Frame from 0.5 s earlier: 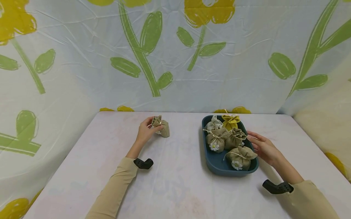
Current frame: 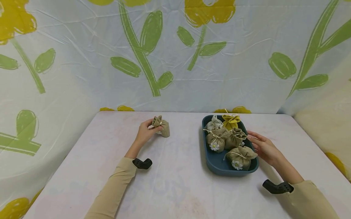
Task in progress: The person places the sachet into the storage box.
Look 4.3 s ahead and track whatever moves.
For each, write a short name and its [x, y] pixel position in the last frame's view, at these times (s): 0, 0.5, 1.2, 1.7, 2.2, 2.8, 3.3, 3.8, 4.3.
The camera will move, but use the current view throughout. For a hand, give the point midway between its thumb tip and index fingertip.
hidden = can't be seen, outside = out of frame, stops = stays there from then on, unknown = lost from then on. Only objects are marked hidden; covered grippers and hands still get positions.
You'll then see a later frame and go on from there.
beige fabric sachet with daisy: [162, 127] [165, 129] [167, 131] [169, 133] [177, 134] [191, 137] [207, 136] [223, 146] [223, 152]
left hand: [166, 123] [168, 126] [171, 128] [173, 128] [181, 129] [196, 132] [213, 131] [228, 140] [228, 144]

